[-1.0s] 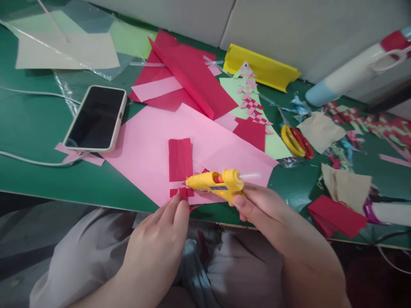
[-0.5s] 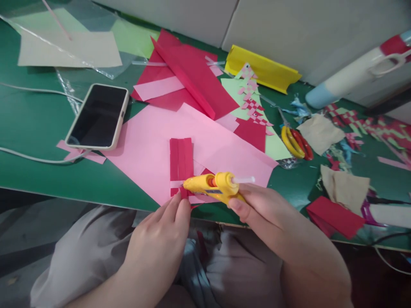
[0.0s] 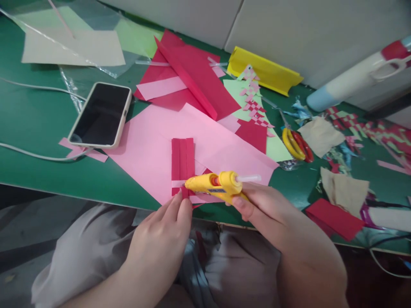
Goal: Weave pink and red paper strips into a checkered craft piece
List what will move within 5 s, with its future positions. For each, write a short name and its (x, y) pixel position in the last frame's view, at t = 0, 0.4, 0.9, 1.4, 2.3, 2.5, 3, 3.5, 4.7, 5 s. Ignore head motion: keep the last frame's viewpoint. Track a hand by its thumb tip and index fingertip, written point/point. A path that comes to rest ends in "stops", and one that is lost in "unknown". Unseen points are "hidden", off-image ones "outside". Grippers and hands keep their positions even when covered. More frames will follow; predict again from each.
yellow hot glue gun: (219, 186) (220, 185) (220, 184) (219, 183) (217, 186) (220, 184) (219, 184) (252, 161) (257, 160) (260, 162)
left hand: (181, 211)/(187, 206) (182, 211)/(187, 207) (181, 213)/(187, 208) (181, 212)/(188, 207) (183, 213)/(188, 209) (184, 212)/(187, 209) (184, 213)/(188, 209) (182, 214)/(188, 199) (184, 211)/(188, 196) (186, 210)/(189, 194)
right hand: (229, 194)/(222, 202) (229, 195)/(221, 198) (229, 193)/(221, 198) (229, 192)/(221, 198) (229, 194)/(223, 201) (229, 193)/(224, 201) (232, 193)/(227, 203) (264, 174)/(250, 190) (268, 172)/(254, 188) (273, 175)/(257, 191)

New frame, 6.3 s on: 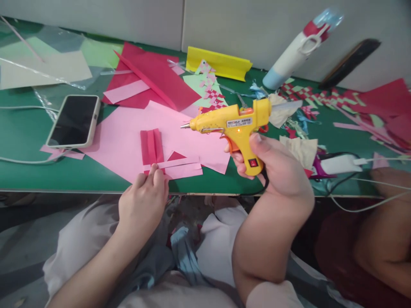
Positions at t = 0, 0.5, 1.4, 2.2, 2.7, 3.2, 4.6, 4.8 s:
yellow hot glue gun: (238, 128) (223, 128) (215, 126) (214, 127) (219, 128) (241, 120) (274, 128) (261, 133)
red and pink woven paper strips: (158, 161) (157, 161) (154, 165) (156, 164) (157, 161) (153, 150) (160, 180) (160, 180)
left hand: (167, 181)/(161, 173) (166, 177)/(159, 172) (123, 172)/(127, 165) (158, 183)/(158, 168) (154, 177)/(155, 172) (139, 161)/(145, 153) (126, 174)/(123, 169) (154, 191)/(153, 180)
right hand: (249, 131)/(239, 151) (234, 130)/(224, 148) (224, 128)/(214, 145) (222, 130)/(216, 145) (229, 131)/(222, 147) (252, 125)/(235, 143) (291, 136)/(261, 141) (274, 140)/(251, 150)

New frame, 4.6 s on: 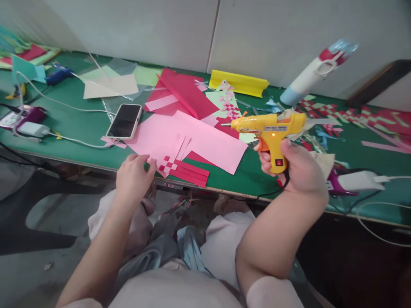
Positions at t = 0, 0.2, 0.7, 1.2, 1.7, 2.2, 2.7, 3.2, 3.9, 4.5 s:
yellow hot glue gun: (272, 132) (262, 135) (249, 137) (251, 139) (246, 140) (222, 154) (195, 163) (190, 165) stops
red and pink woven paper strips: (180, 166) (180, 166) (180, 166) (183, 164) (183, 167) (180, 166) (172, 165) (169, 164) stops
left hand: (155, 161)/(152, 158) (174, 176)/(174, 168) (206, 187)/(200, 179) (205, 184)/(202, 180) (180, 176)/(176, 172) (169, 167)/(166, 172) (167, 166)/(164, 172) stops
right hand: (283, 137)/(263, 142) (270, 139)/(255, 149) (257, 141)/(249, 154) (260, 142)/(249, 154) (253, 143)/(246, 154) (229, 154)/(227, 165) (200, 162)/(205, 175) (195, 169)/(204, 182) stops

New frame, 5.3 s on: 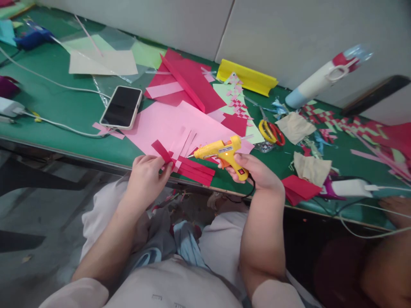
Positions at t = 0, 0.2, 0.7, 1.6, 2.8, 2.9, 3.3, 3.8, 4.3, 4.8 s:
yellow hot glue gun: (223, 153) (229, 146) (226, 138) (214, 146) (210, 153) (210, 153) (208, 151) (227, 140) (239, 143) (243, 145)
red and pink woven paper strips: (184, 163) (183, 163) (192, 165) (182, 158) (182, 158) (182, 158) (182, 158) (182, 158) (182, 158) (202, 169)
left hand: (170, 163)/(167, 169) (171, 165)/(168, 169) (188, 175)/(181, 173) (230, 190)/(219, 162) (221, 203)/(213, 177) (221, 202)/(213, 177) (226, 199)/(212, 174) (186, 182)/(182, 179) (209, 185)/(203, 174) (198, 174)/(195, 172)
right hand: (232, 155)/(224, 167) (238, 148)/(227, 160) (231, 144)/(219, 150) (210, 168)/(211, 148) (209, 177)/(211, 154) (208, 177)/(211, 153) (211, 171)/(209, 155) (234, 148)/(220, 151) (245, 150)/(229, 152) (252, 149)/(234, 156)

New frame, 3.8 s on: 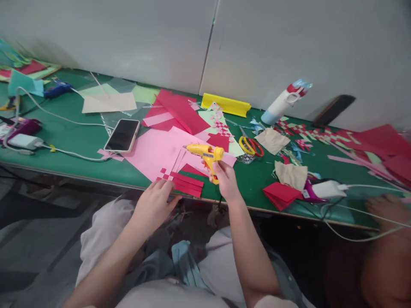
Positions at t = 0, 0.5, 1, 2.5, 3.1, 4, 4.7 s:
yellow hot glue gun: (207, 156) (216, 157) (219, 159) (189, 177) (189, 177) (196, 175) (203, 170)
red and pink woven paper strips: (178, 178) (178, 178) (184, 179) (168, 175) (167, 175) (169, 176) (170, 178)
left hand: (177, 194)/(173, 192) (198, 196)/(193, 187) (187, 187)/(185, 186) (161, 175)/(155, 185) stops
right hand: (212, 162)/(203, 165) (220, 162)/(211, 166) (225, 161)/(215, 168) (196, 180)/(203, 192) (195, 180)/(202, 192) (201, 177)/(204, 187) (209, 172)/(202, 182)

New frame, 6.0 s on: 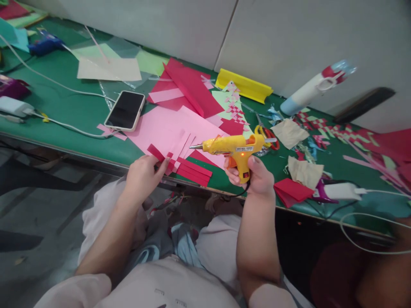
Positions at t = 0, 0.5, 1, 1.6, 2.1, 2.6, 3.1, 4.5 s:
yellow hot glue gun: (239, 150) (248, 149) (247, 150) (250, 153) (260, 156) (262, 156) (251, 159) (249, 157)
left hand: (168, 159)/(159, 171) (168, 162)/(167, 169) (165, 177)/(175, 170) (167, 181)/(177, 170) (169, 182)/(177, 170) (169, 181)/(175, 168) (170, 182)/(178, 170) (168, 170)/(171, 166)
right hand: (249, 156)/(225, 163) (261, 157)/(231, 164) (264, 157)/(236, 166) (267, 160)/(243, 169) (281, 163)/(250, 172) (281, 164)/(250, 171) (268, 164)/(248, 176) (263, 163)/(246, 170)

